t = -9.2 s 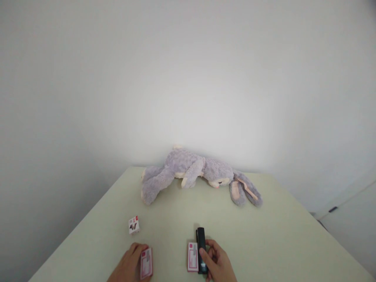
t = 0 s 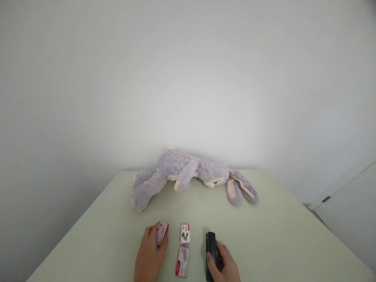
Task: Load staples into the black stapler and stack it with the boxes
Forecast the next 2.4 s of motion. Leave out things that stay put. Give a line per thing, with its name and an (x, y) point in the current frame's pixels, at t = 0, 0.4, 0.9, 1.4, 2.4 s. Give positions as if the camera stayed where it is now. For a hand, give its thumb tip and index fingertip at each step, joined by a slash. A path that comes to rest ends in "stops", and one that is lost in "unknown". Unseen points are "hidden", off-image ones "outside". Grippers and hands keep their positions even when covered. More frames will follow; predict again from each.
black stapler: (211, 254) (211, 256) (215, 259) (188, 251) (206, 251)
pink-bordered staple box: hidden (155, 259) (150, 251) stops
pink-bordered staple box: (162, 233) (161, 232) (161, 224) stops
small white box with stapler picture: (185, 233) (185, 233) (185, 221) stops
gray-white staple box with red label: (183, 262) (183, 262) (185, 259) outside (202, 274)
left hand: (162, 235)/(161, 224) (152, 264)/(159, 245) (186, 258)/(184, 238) (191, 278)/(191, 258) outside/(187, 270)
right hand: (209, 251)/(211, 241) (210, 258)/(213, 238) (218, 267)/(212, 247) (188, 257)/(188, 248) (205, 272)/outside

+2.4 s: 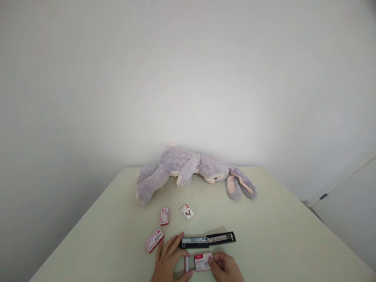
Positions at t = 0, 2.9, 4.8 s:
black stapler: (207, 240) (200, 235) (204, 231)
pink-bordered staple box: (164, 215) (164, 215) (176, 222)
small white box with stapler picture: (187, 211) (187, 211) (183, 222)
gray-white staple box with red label: (203, 261) (171, 253) (185, 243)
left hand: (186, 275)/(189, 257) (165, 259)/(163, 248) (180, 238)/(180, 221)
right hand: (206, 258)/(211, 268) (208, 242)/(203, 236) (202, 234)/(201, 235)

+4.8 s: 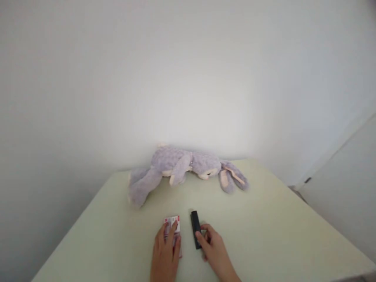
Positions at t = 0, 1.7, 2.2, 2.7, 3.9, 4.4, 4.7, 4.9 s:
black stapler: (196, 229) (159, 240) stops
pink-bordered staple box: (167, 225) (142, 230) stops
small white box with stapler picture: (175, 223) (150, 229) stops
gray-white staple box with red label: (177, 244) (150, 251) stops
tiny white piece: hidden hidden hidden (206, 256) (208, 254) (221, 236) (227, 226) (234, 195)
left hand: (172, 241)/(172, 223) (147, 245)/(149, 228) (147, 246)/(149, 228) (143, 246)/(145, 230) outside (156, 250)/(143, 229) unknown

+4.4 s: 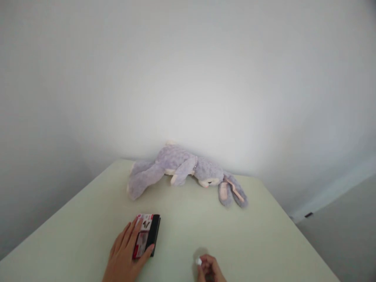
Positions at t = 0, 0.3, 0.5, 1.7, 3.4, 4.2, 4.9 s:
black stapler: (153, 233) (153, 234) (152, 234) (152, 235) hidden (132, 238) (132, 238)
pink-bordered staple box: (139, 219) (138, 220) (137, 221) (138, 221) (121, 222) (118, 224) (118, 224)
small white box with stapler picture: (146, 222) (146, 222) (146, 223) (146, 223) (128, 224) stops
gray-white staple box with red label: (141, 244) (140, 244) (140, 244) (140, 244) (120, 246) (117, 248) (117, 248)
tiny white piece: (215, 250) (224, 242) (236, 211) hidden hidden hidden hidden

